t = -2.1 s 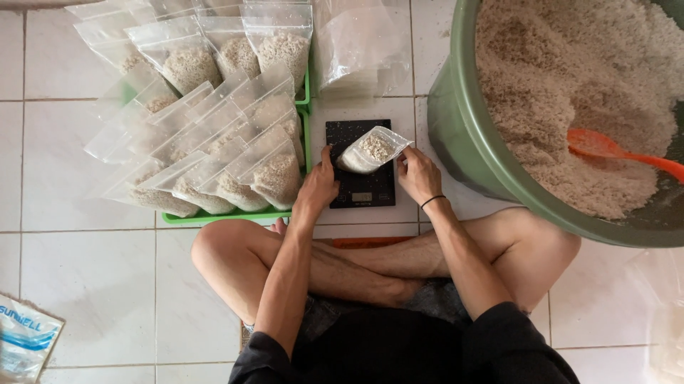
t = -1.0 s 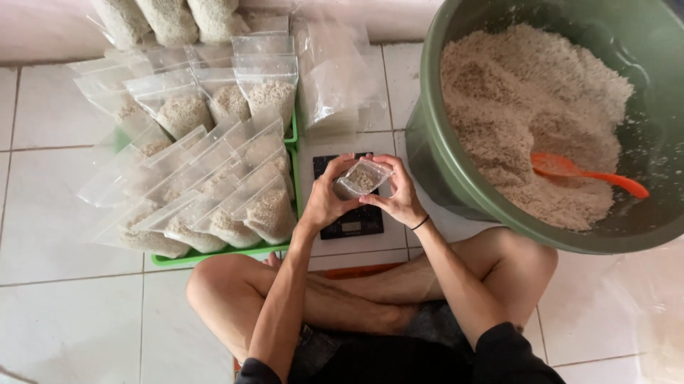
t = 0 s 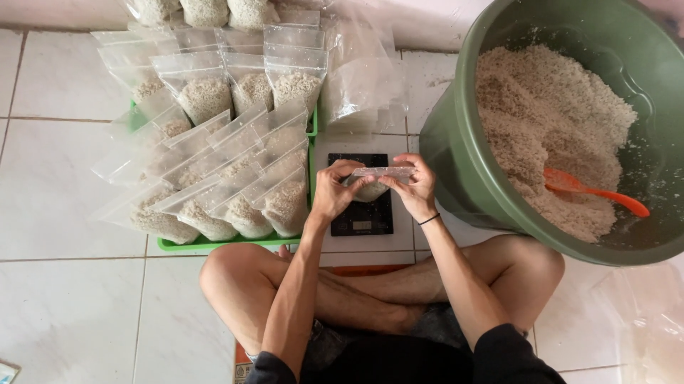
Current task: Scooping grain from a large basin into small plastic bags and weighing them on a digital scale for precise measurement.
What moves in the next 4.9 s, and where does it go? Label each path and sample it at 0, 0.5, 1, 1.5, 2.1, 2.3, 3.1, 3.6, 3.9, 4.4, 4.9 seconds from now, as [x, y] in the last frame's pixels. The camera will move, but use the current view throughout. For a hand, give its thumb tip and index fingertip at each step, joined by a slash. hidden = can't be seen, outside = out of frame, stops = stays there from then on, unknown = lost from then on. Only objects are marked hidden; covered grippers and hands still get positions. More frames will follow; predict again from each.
left hand: [375, 180]/[369, 172] [360, 176]/[358, 170] [360, 171]/[359, 167] [356, 170]/[355, 169] [367, 173]/[359, 177] [367, 175]/[360, 177] [372, 182]/[367, 178] [375, 179]/[370, 175] [371, 179]/[368, 175] [367, 179]/[363, 176] [367, 180]/[360, 175]
right hand: [378, 181]/[395, 159] [382, 175]/[399, 150] [375, 175]/[395, 154] [377, 175]/[397, 152] [373, 177]/[395, 157] [374, 176]/[398, 160] [375, 180]/[399, 165] [374, 179]/[405, 167] [385, 176]/[415, 163] [389, 179]/[420, 162] [395, 178]/[425, 165]

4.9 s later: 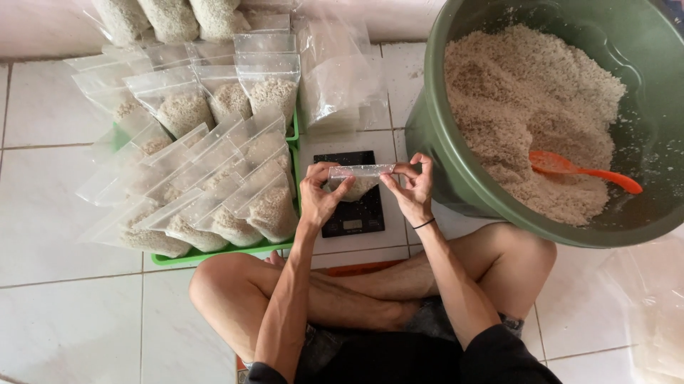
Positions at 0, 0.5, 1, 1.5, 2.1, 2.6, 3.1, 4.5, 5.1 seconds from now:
clear zip bag filled with grain: [358, 181] [356, 180] [355, 182] [355, 182] [354, 182] [354, 182] [352, 181] [342, 182] outside
left hand: [353, 180]/[346, 176] [341, 179]/[336, 176] [348, 179]/[342, 178] [352, 180]/[346, 178] [346, 179]/[341, 176] [338, 178]/[334, 175] [353, 179]/[346, 176] [369, 208]/[316, 174] [301, 6]/outside
right hand: [381, 176]/[410, 160] [383, 175]/[411, 159] [372, 181]/[398, 157] [364, 180]/[390, 155] [362, 178]/[390, 155] [368, 178]/[392, 157] [359, 177]/[384, 155] [385, 177]/[372, 170] [368, 193]/[368, 180]

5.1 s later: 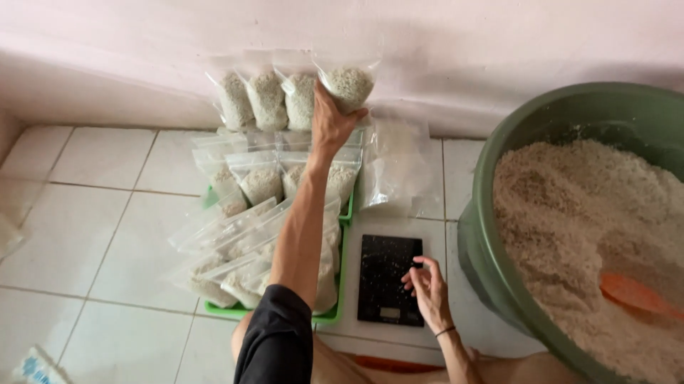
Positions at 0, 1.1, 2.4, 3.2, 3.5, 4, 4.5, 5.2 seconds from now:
clear zip bag filled with grain: [347, 83] [338, 82] [338, 80] [334, 82] [335, 81] [321, 91] stops
left hand: [369, 112]/[320, 72] [332, 101]/[329, 92] [334, 97]/[330, 90] [337, 111]/[333, 107] [339, 116]/[338, 94] [374, 280]/[375, 279] [371, 291]/[373, 288] [374, 287]/[376, 288]
right hand: [410, 273]/[413, 260] [394, 279]/[396, 264] [386, 277]/[387, 264] [385, 276]/[385, 262] [383, 273]/[384, 260] [381, 275]/[377, 267] [382, 255]/[378, 247] [385, 189]/[375, 179]

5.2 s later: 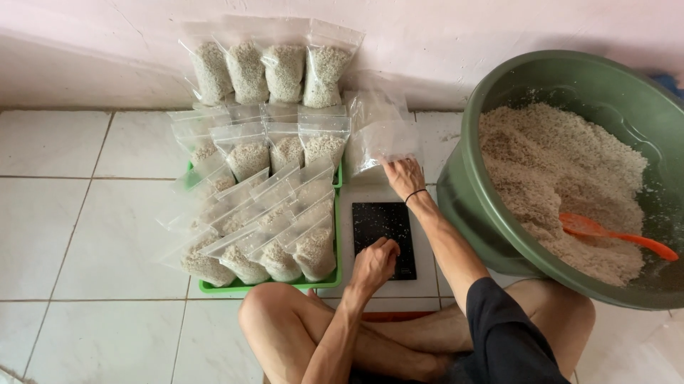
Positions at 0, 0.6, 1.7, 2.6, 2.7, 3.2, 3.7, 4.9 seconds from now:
empty clear zip bag: [383, 139] [402, 170] [427, 249] [408, 230] [408, 231] [409, 234] [407, 245] [416, 244]
left hand: [392, 255]/[395, 255] [394, 254]/[392, 229] [421, 242]/[419, 241] [426, 256]/[423, 255] [425, 256]/[421, 255] [427, 258]/[421, 257] [429, 263]/[430, 265] [422, 268]/[419, 224]
right hand: [389, 165]/[380, 155] [418, 208]/[409, 202] [429, 246]/[429, 232] [420, 244]/[420, 232] [421, 243]/[421, 232] [425, 245]/[427, 229] [416, 251]/[414, 232] [435, 243]/[429, 233]

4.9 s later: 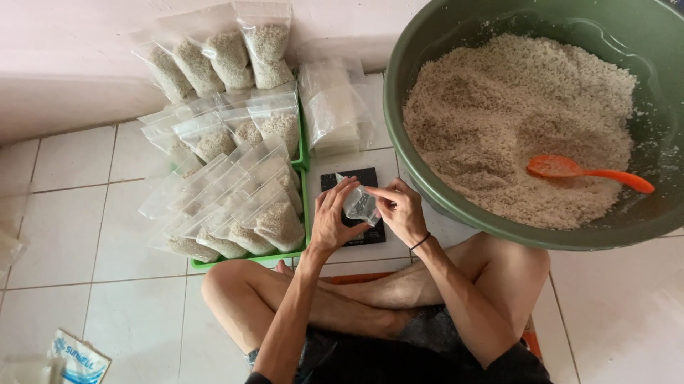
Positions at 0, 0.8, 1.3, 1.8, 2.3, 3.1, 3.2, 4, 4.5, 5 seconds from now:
left hand: [371, 226]/[358, 182] [338, 205]/[329, 191] [326, 197]/[329, 195] [319, 192]/[325, 196] [323, 192]/[330, 194] [373, 224]/[367, 184] [372, 226]/[365, 188] [363, 225]/[360, 177] [368, 217]/[347, 175] [367, 223]/[342, 176]
right hand: [378, 198]/[366, 189] [382, 193]/[378, 182] [383, 192]/[379, 181] [382, 194]/[379, 182] [391, 192]/[384, 182] [388, 196]/[376, 187] [384, 198]/[372, 193] [361, 196]/[367, 170] [375, 195]/[361, 185] [382, 204]/[379, 168]

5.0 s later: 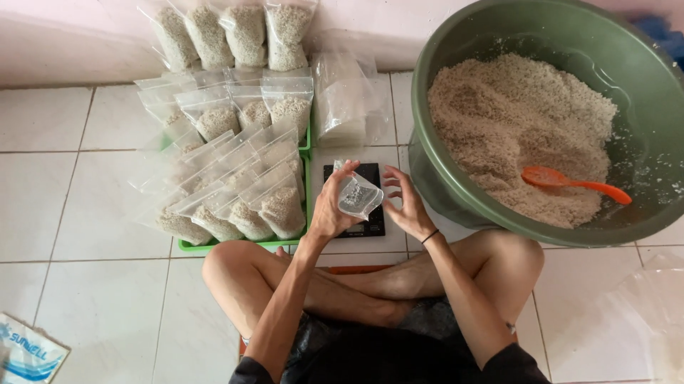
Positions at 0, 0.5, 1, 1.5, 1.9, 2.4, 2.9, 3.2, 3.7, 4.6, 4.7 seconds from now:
empty clear zip bag: [358, 195] [370, 210] [501, 128] [534, 129] [532, 130] [528, 135] [526, 132] [524, 131] stops
orange plastic spoon: [568, 182] [568, 182] [568, 182] [580, 180] [607, 155] [588, 151] [592, 163] [613, 133] [593, 118] stops
left hand: [376, 216]/[353, 168] [388, 229]/[372, 183] [534, 194]/[528, 60] [557, 167]/[537, 102] [553, 167]/[531, 100] [543, 172]/[524, 104] [528, 176]/[516, 105] [530, 177]/[513, 105] [541, 167]/[509, 104] stops
right hand: [383, 201]/[386, 165] [368, 236]/[366, 182] [470, 194]/[519, 74] [598, 173]/[607, 174] [630, 149]/[632, 163] [596, 151]/[608, 173] [618, 162]/[614, 185] [653, 147]/[641, 174] [627, 128]/[624, 162] [612, 133]/[623, 140] [611, 133]/[619, 139]

